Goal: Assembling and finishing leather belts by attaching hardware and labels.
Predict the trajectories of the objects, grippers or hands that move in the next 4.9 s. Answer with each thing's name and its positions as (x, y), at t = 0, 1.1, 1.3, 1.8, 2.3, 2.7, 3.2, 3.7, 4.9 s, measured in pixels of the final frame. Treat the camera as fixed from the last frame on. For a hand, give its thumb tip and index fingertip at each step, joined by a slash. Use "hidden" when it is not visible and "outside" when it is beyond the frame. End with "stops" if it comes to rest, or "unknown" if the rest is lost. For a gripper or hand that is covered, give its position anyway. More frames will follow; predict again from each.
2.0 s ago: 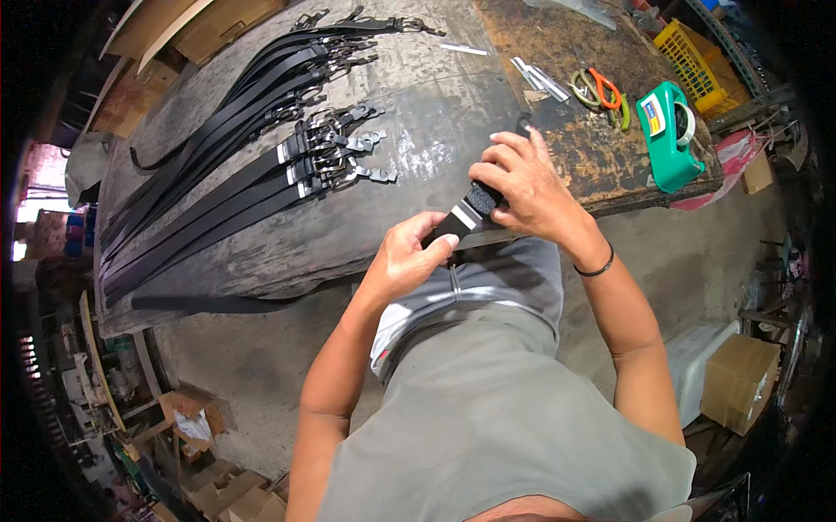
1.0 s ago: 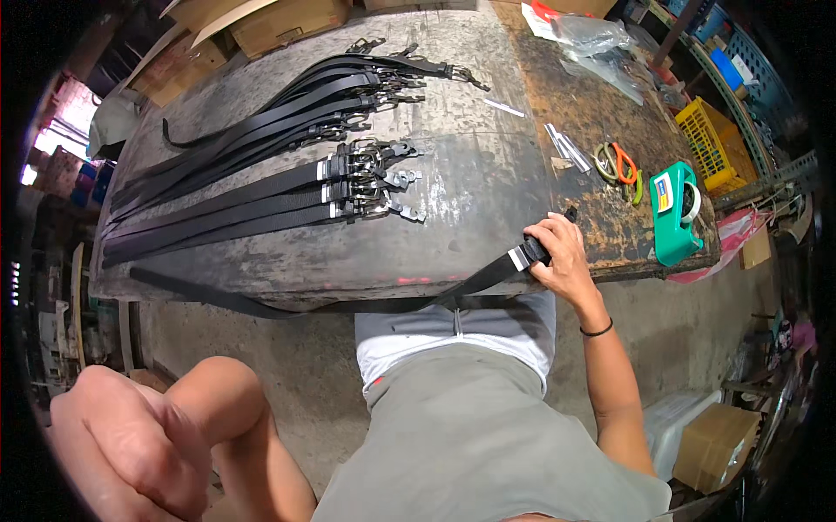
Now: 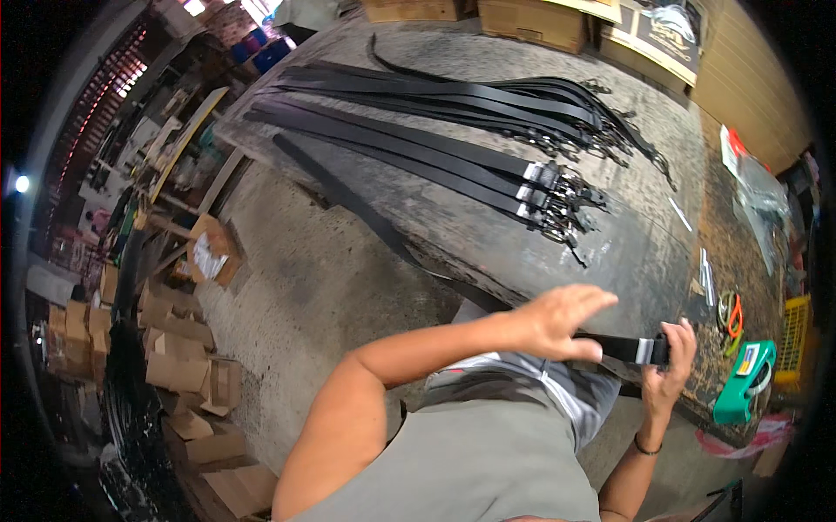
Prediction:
black leather belt with buckle: (444, 279) (528, 319) (488, 233) (412, 219) (477, 254) (498, 270) (505, 273) (503, 270) (498, 277)
left hand: (593, 355)/(612, 299) (395, 244)/(418, 214) (312, 151)/(330, 115) (491, 221)/(489, 183) (593, 325)/(600, 307) (605, 335)/(591, 324) (607, 341)/(594, 331) (601, 338)/(585, 328) (613, 391)/(594, 383)
right hand: (653, 363)/(666, 327) (742, 472)/(744, 470) (738, 434)/(745, 423) (643, 318)/(655, 299) (618, 338)/(636, 314) (617, 345)/(634, 327) (605, 346)/(629, 329) (595, 356)/(628, 336) (595, 366)/(601, 376)

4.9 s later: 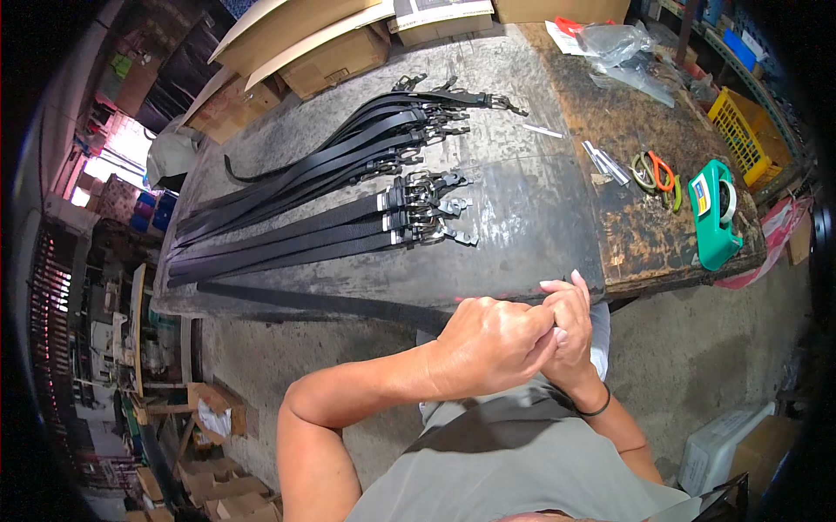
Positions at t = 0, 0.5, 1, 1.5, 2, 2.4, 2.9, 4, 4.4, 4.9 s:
black leather belt with buckle: (385, 311) (383, 310) (388, 309) (388, 310) (382, 304) (389, 305) (415, 306) (396, 309) (413, 305) (414, 300)
left hand: (552, 334)/(527, 340) (548, 332)/(529, 334) (550, 327)/(527, 327) (549, 331)/(531, 332) (527, 286)/(506, 286) (527, 278)/(507, 269) (560, 294)/(556, 279) (602, 323)/(581, 323) (595, 315)/(569, 315) (597, 315)/(569, 318)
right hand: (529, 321)/(545, 323) (530, 315)/(550, 317) (537, 316)/(548, 312) (530, 321)/(545, 316) (550, 315)/(560, 279) (571, 309)/(591, 278) (599, 320)/(601, 302) (573, 323)/(587, 312) (575, 326)/(589, 305) (572, 317)/(583, 303)

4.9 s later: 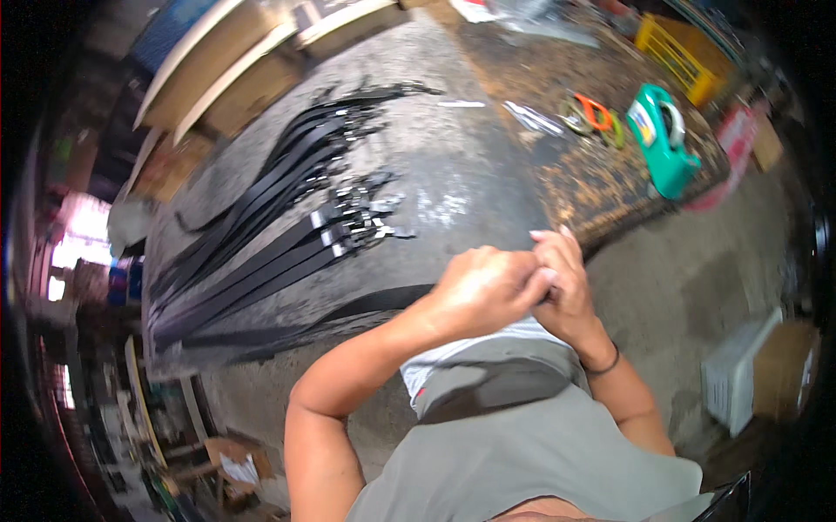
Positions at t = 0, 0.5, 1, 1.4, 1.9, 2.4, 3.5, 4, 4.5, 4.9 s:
black leather belt with buckle: (359, 309) (332, 318) (329, 323) (348, 312) (364, 311) (368, 310) (414, 255) (412, 254) (388, 266) (383, 268)
left hand: (549, 276)/(521, 287) (553, 271)/(528, 284) (550, 278)/(526, 287) (501, 264)/(474, 268) (505, 263)/(489, 247) (521, 281)/(508, 249) (415, 253)/(389, 262) (417, 256)/(393, 256) (480, 219)/(480, 215) (465, 206)/(461, 205)
right hand: (528, 284)/(534, 267) (518, 278)/(535, 273) (518, 269)/(534, 269) (512, 279)/(520, 244) (543, 276)/(548, 239) (549, 274)/(548, 240) (561, 208)/(571, 196) (556, 210)/(571, 200) stops

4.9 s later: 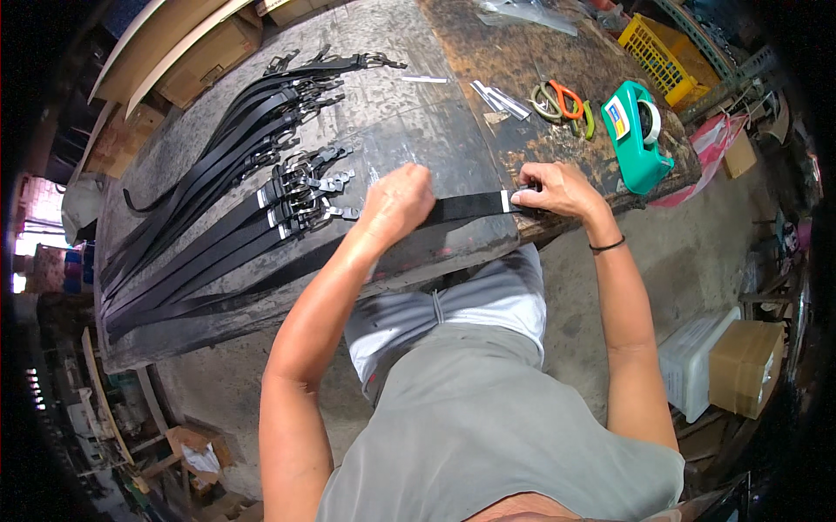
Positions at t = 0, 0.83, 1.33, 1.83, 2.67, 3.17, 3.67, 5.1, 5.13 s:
black leather belt with buckle: (333, 249) (333, 251) (339, 263) (326, 279) (312, 289) (361, 304) (225, 224) (189, 259) (189, 261)
left hand: (424, 187)/(418, 185) (423, 184)/(417, 183) (447, 215)/(428, 212) (426, 202)/(422, 210) (390, 273)/(381, 222) (296, 335)/(281, 300) (77, 340)/(60, 328) (251, 244)/(237, 224) (254, 244)/(240, 222)
right hand: (518, 199)/(531, 186) (518, 199)/(528, 182) (524, 214)/(531, 191) (533, 209)/(542, 190) (712, 156)/(713, 133) unknown

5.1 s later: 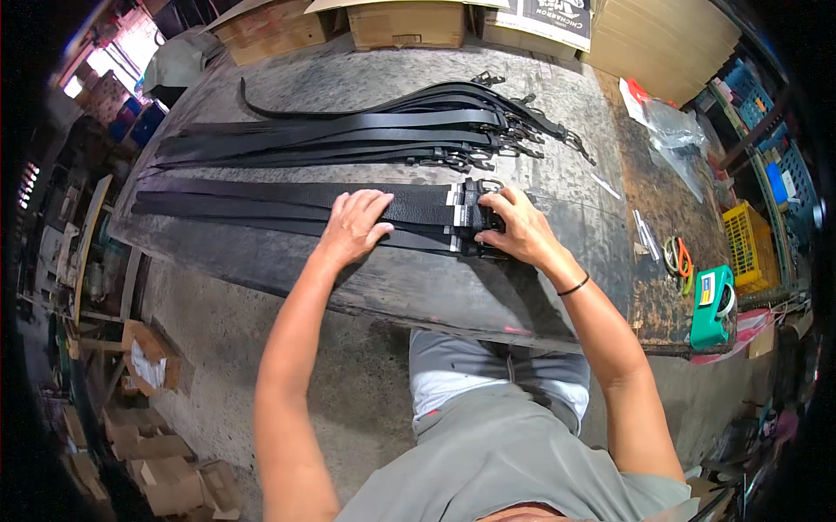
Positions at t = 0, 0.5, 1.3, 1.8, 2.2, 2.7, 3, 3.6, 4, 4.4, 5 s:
black leather belt with buckle: (313, 200) (305, 192) (292, 191) (315, 192) (296, 191) stops
black leather belt with buckle: (375, 108) (375, 108) (375, 108) (375, 108) (367, 111) (375, 89) (353, 126) (476, 270) (540, 335) (506, 307) (457, 283)
left hand: (389, 228)/(388, 198) (378, 207)/(376, 183) (388, 206)/(382, 182) (395, 216)/(370, 178) (399, 215)/(371, 177) (402, 212)/(367, 167) (399, 198)/(345, 159) (438, 253)/(451, 232) (522, 342)/(513, 303) (392, 303)/(379, 269) (577, 316)/(578, 249)
right hand: (485, 238)/(485, 202) (468, 226)/(470, 191) (472, 223)/(478, 189) (518, 147)/(523, 130) (560, 143)/(557, 118) (549, 102)/(550, 85) (527, 180)/(521, 142) (756, 298)/(759, 280) (755, 289)/(753, 272) (728, 339)/(730, 317) (589, 283)/(590, 250)

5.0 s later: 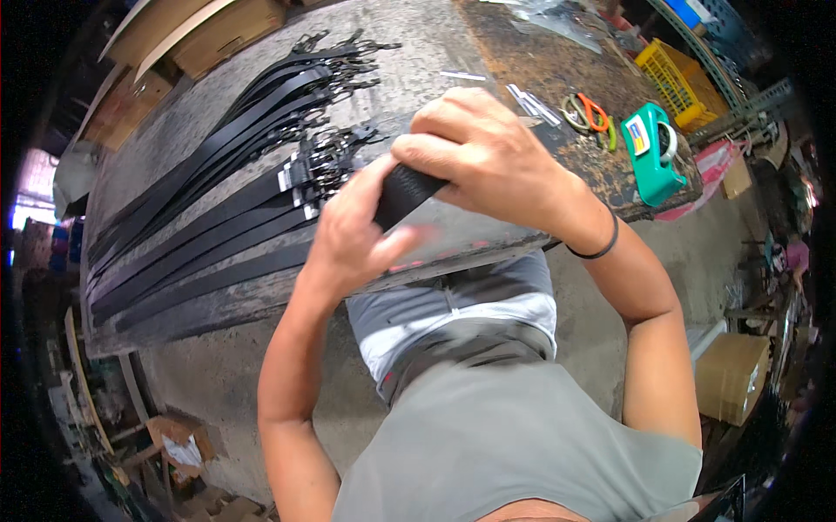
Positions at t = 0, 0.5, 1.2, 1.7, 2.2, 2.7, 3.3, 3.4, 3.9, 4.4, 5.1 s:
black leather belt with buckle: (294, 256) (282, 243) (279, 240) (335, 245) (346, 244) (346, 241) (346, 243) (346, 244) (344, 242) (342, 245) (356, 341)
small white and gray label strip: hidden hidden hidden hidden hidden (536, 108) (551, 111) (551, 120) (513, 217) (527, 236) (501, 251)
left hand: (436, 229)/(401, 157) (228, 155)/(202, 134) (209, 128)/(196, 101) (485, 212)/(469, 163) (487, 228)/(479, 194) (484, 214)/(467, 202) (480, 213)/(465, 201) (477, 210)/(462, 198) (504, 207)/(498, 195) (490, 216)/(477, 189) (455, 277)/(453, 263)
right hand: (439, 186)/(398, 154) (395, 187)/(404, 130) (400, 407)/(380, 384) (507, 286)/(507, 256) (571, 141)/(568, 136) (543, 114)/(549, 109) (546, 114)/(551, 116) (547, 120)/(553, 124) (519, 213)/(511, 219) (535, 251)/(528, 248) (522, 259)/(517, 253)

